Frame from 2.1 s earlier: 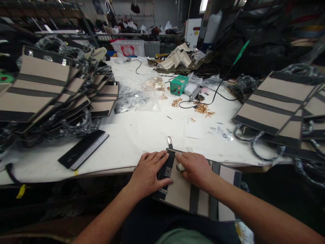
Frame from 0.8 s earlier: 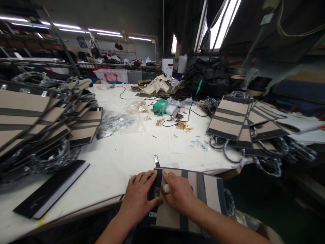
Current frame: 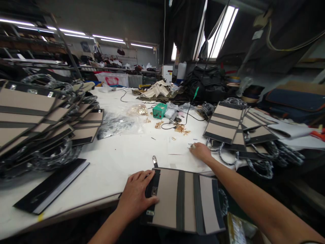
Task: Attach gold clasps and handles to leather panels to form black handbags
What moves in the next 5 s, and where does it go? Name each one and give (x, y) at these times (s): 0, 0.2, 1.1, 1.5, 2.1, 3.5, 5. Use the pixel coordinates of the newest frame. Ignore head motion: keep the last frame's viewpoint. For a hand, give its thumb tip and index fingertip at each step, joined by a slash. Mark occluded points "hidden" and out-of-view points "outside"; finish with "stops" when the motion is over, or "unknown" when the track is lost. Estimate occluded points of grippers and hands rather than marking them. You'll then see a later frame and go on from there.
black and beige handbag panel with gold clasps: (183, 200) (183, 199) (179, 205) stops
hand tool with taped handle: (193, 146) (193, 146) (162, 166) (162, 165) (163, 165) (171, 158) (170, 163)
left hand: (153, 197)/(155, 172) (155, 198)/(156, 172) (158, 202)/(156, 172) (158, 202)/(156, 173) (158, 203)/(155, 173) (158, 175)/(159, 173) (159, 174)/(158, 171)
right hand: (191, 148)/(192, 150) (192, 149)/(192, 149) (160, 173)/(159, 175) (160, 174)/(158, 175) (160, 174)/(159, 175) (161, 161)/(165, 165) (172, 151)/(175, 159)

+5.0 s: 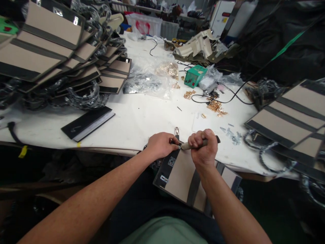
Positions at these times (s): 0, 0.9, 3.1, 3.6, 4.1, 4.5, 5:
hand tool with taped handle: (199, 143) (195, 142) (187, 140) (189, 140) (190, 140) (192, 140) (198, 149)
left hand: (178, 147)/(178, 143) (176, 144)/(172, 146) (175, 145)/(171, 146) (176, 143)/(171, 145) (174, 145)/(173, 139) (165, 178)/(164, 168) (172, 169)/(171, 170)
right hand: (206, 131)/(206, 141) (187, 134)/(190, 143) (180, 132)/(186, 140) unknown

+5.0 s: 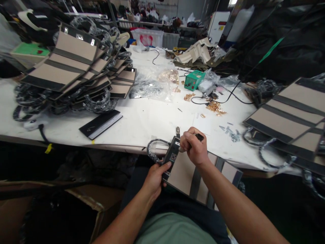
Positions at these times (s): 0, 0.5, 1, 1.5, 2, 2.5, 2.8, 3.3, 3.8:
black and beige handbag panel with gold clasps: (198, 174) (199, 171) (200, 176) (198, 176) (196, 177) (200, 176) (204, 173) (245, 184) (198, 193)
hand tool with taped handle: (193, 140) (190, 148) (180, 144) (169, 144) (180, 148) (193, 153) (235, 189) hidden (278, 173)
small silver backing plate: (177, 143) (178, 142) hidden hidden hidden (178, 144) (185, 125) hidden hidden
left hand: (172, 162)/(172, 164) (173, 159)/(171, 165) (173, 161)/(173, 163) (173, 161)/(172, 158) (172, 160)/(173, 159) (174, 163)/(174, 162) (170, 164)/(172, 154) unknown
right hand: (185, 134)/(189, 141) (191, 139)/(194, 148) (170, 136)/(175, 143) (160, 142)/(166, 148) unknown

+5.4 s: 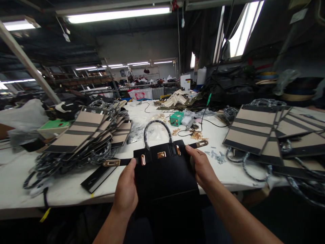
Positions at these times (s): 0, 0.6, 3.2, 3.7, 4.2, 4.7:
black and beige handbag panel with gold clasps: (167, 186) (160, 191) (148, 173) (149, 178) (155, 198) (156, 192)
hand tool with taped handle: hidden (188, 160) hidden hidden (184, 169) hidden
left hand: (137, 159)/(145, 156) (137, 156)/(149, 160) (148, 174)/(144, 164) (148, 174)/(143, 164) (148, 171)/(144, 166) (148, 167)/(146, 164)
right hand: (186, 147)/(184, 154) (181, 160)/(184, 159) unknown

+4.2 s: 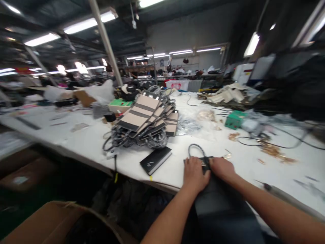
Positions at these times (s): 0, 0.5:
right hand: (210, 159)/(212, 166) (215, 152)/(218, 160)

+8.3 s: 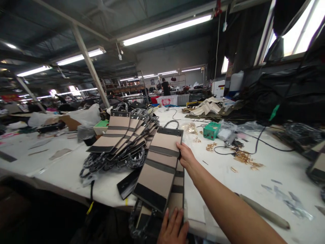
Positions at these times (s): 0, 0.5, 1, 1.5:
black and beige handbag panel with wrapped handles: (158, 168) (237, 181) outside outside
right hand: (176, 142)/(176, 141) (302, 178)/(275, 156) outside outside/(291, 234)

